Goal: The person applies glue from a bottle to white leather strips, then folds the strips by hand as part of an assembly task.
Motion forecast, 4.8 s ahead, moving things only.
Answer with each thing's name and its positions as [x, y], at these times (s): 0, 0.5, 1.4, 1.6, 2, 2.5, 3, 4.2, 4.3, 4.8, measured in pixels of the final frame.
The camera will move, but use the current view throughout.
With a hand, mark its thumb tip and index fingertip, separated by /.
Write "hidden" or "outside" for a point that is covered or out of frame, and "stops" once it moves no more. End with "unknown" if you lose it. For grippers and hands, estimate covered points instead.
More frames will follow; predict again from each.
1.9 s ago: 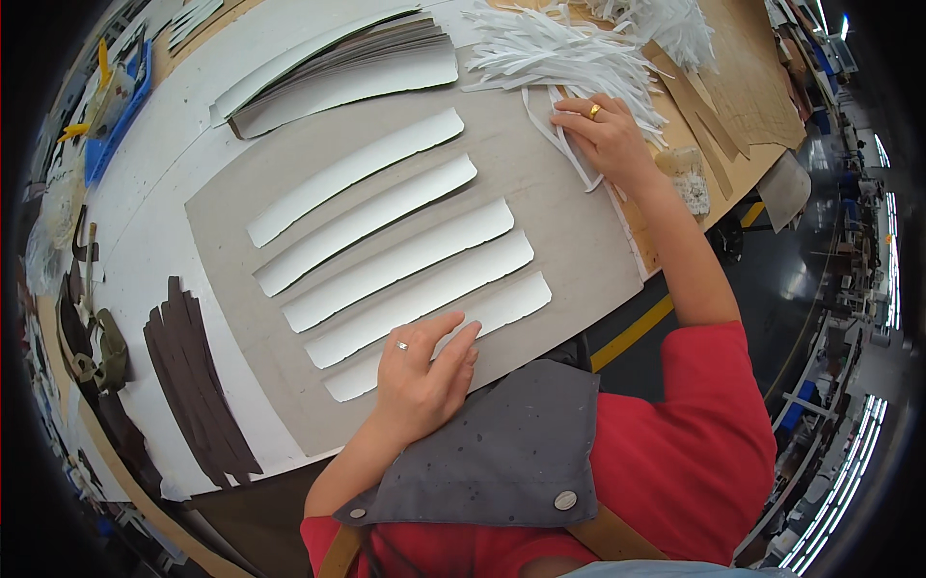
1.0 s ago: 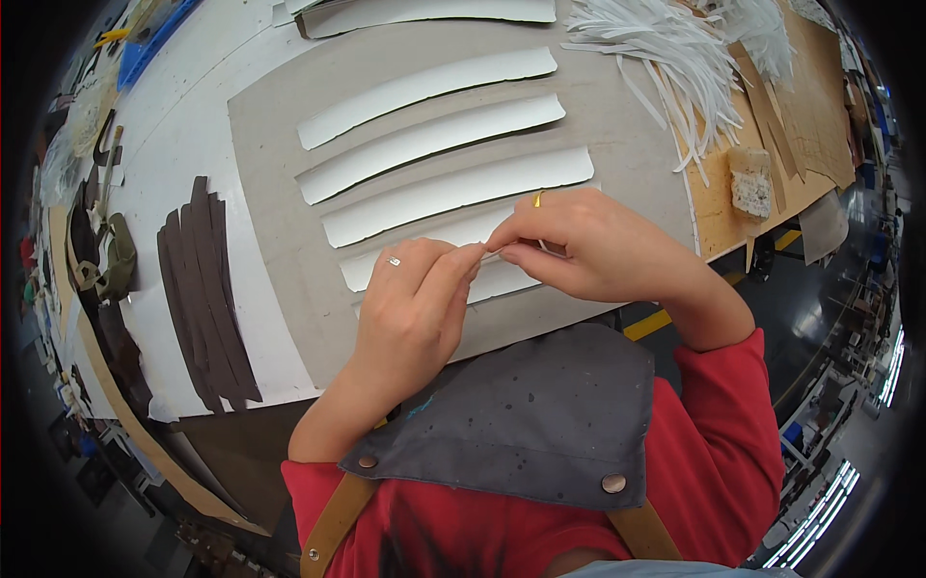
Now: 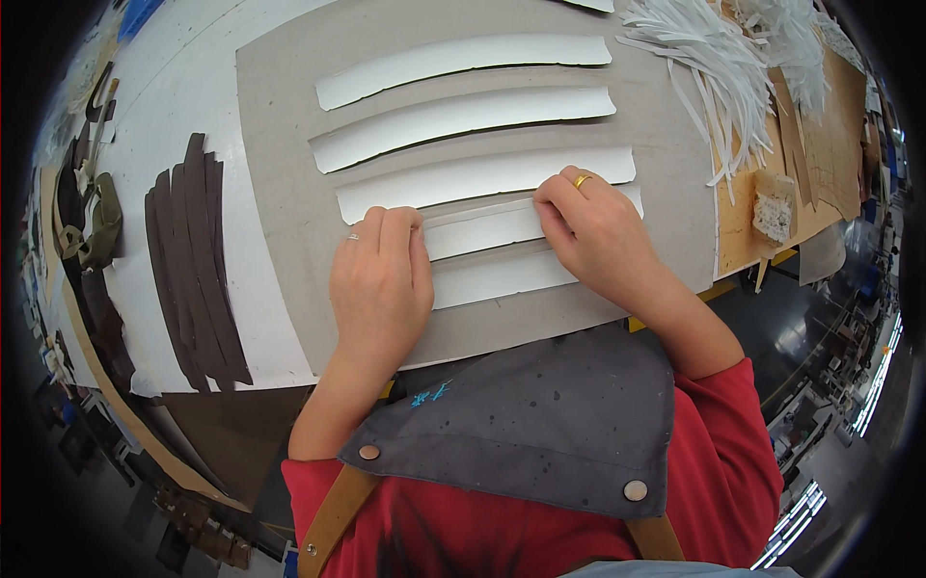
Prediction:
thin white tape strip: [485, 211] [482, 212] [500, 208] [499, 208] [475, 215] [457, 217] [461, 220] [500, 204] stops
thin white tape strip: hidden hidden hidden hidden hidden hidden hidden [682, 173] [649, 177] [535, 192]
left hand: [410, 233]/[413, 228] [408, 230]/[408, 213] [475, 266]/[482, 238] [472, 268]/[480, 237] [451, 291]/[456, 258] [420, 289]/[405, 255] [423, 291]/[411, 257] [467, 217]/[474, 191] [479, 203]/[487, 176] [495, 198]/[514, 178]
right hand: [547, 207]/[550, 205] [548, 204]/[550, 203] [623, 195]/[626, 187] [625, 190]/[629, 180] [521, 240]/[504, 219] [489, 249]/[445, 226] [492, 253]/[451, 232] [745, 169]/[683, 170] [688, 158]/[638, 174] [560, 204]/[545, 195]

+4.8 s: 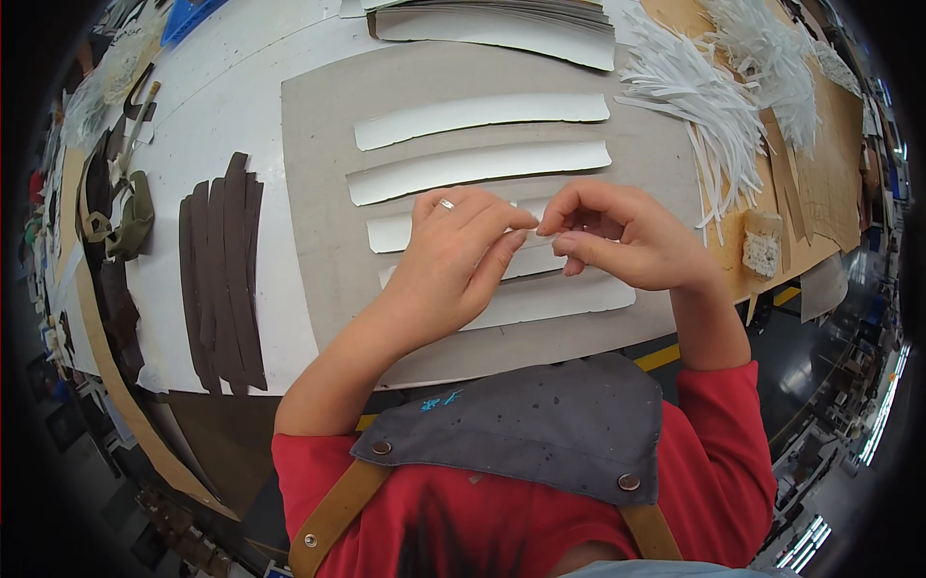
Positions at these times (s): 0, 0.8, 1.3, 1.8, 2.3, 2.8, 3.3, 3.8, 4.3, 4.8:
thin white tape strip: [537, 231] [524, 203] [503, 222] [488, 203] [486, 201] [500, 199] [498, 200] [494, 199] [469, 203] [463, 204]
left hand: [503, 235]/[520, 220] [453, 217]/[461, 198] [466, 234]/[468, 227] [439, 218]/[441, 211] [435, 214]/[435, 207] [473, 235]/[481, 218] [479, 248]/[493, 227] [482, 251]/[493, 226] [416, 273]/[413, 241] [414, 271]/[409, 239]
right hand: [557, 242]/[545, 234] [602, 202]/[590, 184] [541, 226]/[535, 215] [536, 203]/[542, 198] [537, 201]/[543, 199] [534, 198]/[541, 196] [607, 196]/[610, 193] [617, 188]/[620, 179] [483, 237]/[452, 219] [485, 228]/[436, 212]

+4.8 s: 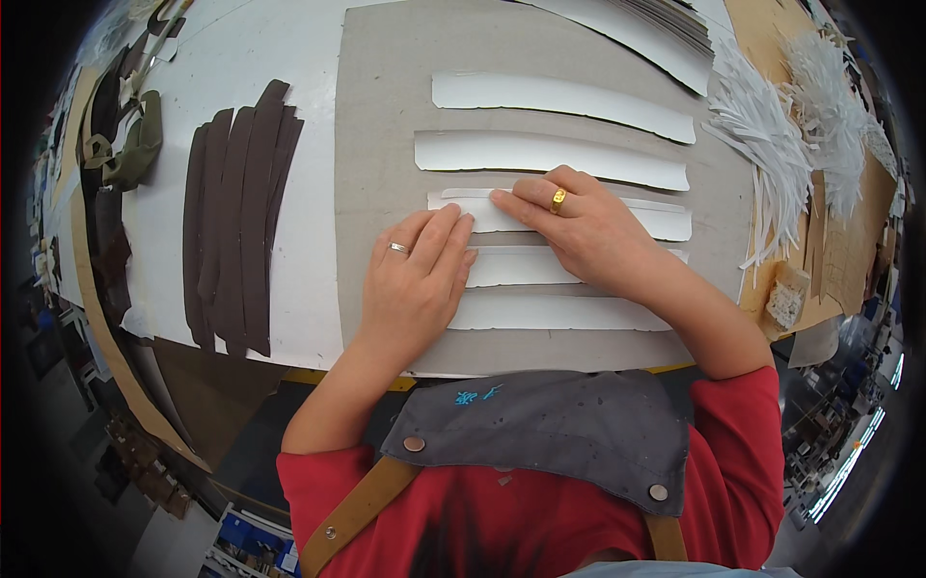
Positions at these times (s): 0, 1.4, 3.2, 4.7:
thin white tape strip: [535, 194] [554, 203] stops
thin white tape strip: hidden [772, 170] [554, 147] [568, 150]
left hand: [463, 254]/[466, 218] [503, 219]/[514, 200] [487, 144]/[476, 139] [540, 197]/[555, 171]
right hand: [547, 222]/[501, 195] [783, 171]/[783, 160] [606, 164]/[614, 160] [660, 174]/[666, 171]

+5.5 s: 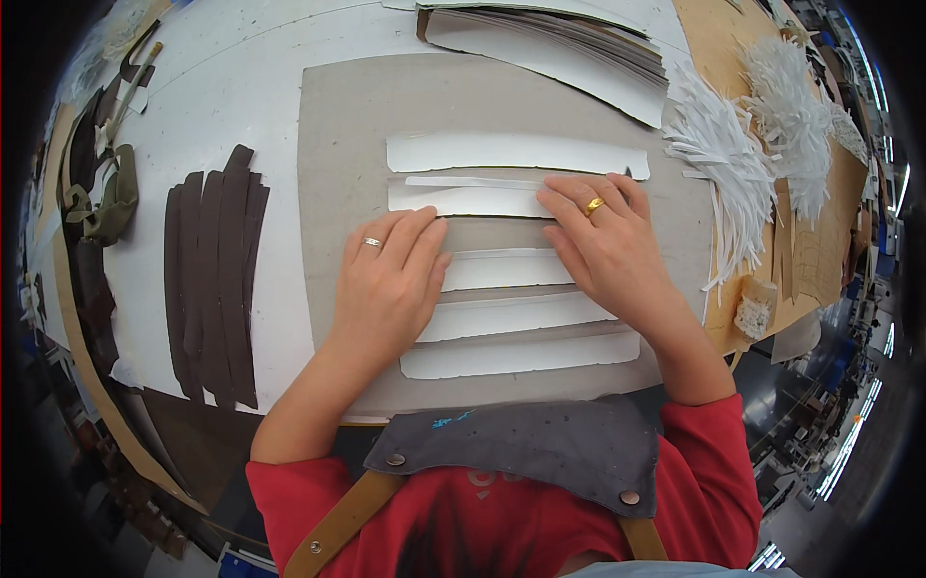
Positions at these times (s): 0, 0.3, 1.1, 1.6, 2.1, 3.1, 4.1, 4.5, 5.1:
wide white leather strip: [514, 199] [498, 199] [513, 209] [490, 211] [495, 209] [498, 211] [514, 209] [545, 236] [545, 236]
thin white tape strip: [514, 184] [496, 182] [501, 192] [491, 195] [491, 194] [485, 195] [515, 196] [549, 223] [549, 223]
left hand: [441, 259]/[445, 225] [437, 245]/[438, 209] [466, 205]/[477, 203] [404, 202]/[404, 197] [403, 205]/[404, 203] [414, 252]/[423, 223] [430, 241]/[427, 201] [423, 233]/[420, 217] [466, 217]/[475, 182]
right hand: [558, 229]/[553, 199] [526, 225]/[513, 197] [512, 247]/[492, 217] [509, 245]/[486, 200] [499, 242]/[470, 199] [475, 245]/[454, 197] [584, 234]/[590, 190] [699, 194]/[701, 177] [789, 165]/[780, 147]

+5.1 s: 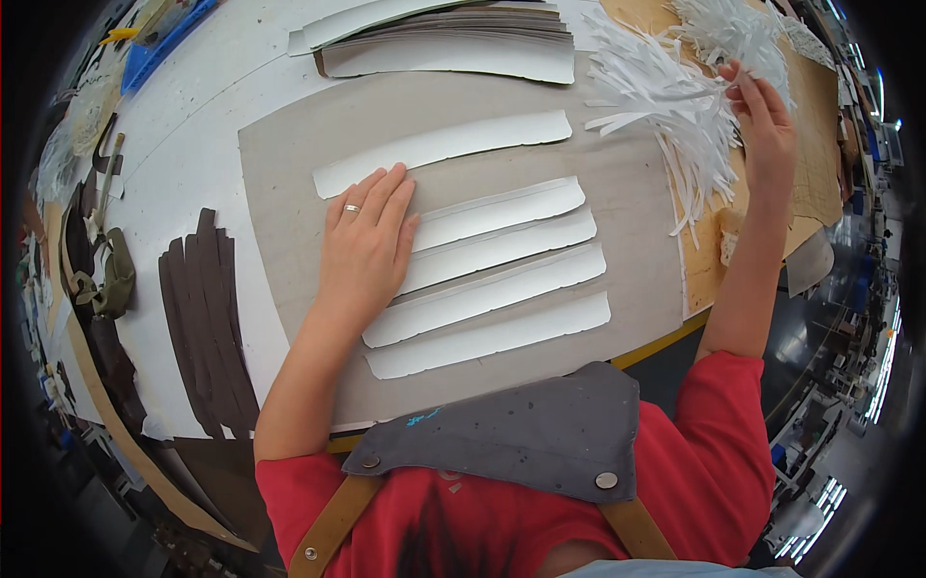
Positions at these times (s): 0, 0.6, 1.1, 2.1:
thin white tape strip: [718, 90] [761, 106] [624, 156] [472, 328]
left hand: [406, 220]/[406, 187] [400, 199]/[406, 167] [500, 213]/[516, 167] [409, 347]/[405, 346]
right hand: [732, 78]/[718, 64] [774, 77]/[763, 57] [637, 162]/[631, 137] [524, 319]/[529, 314]

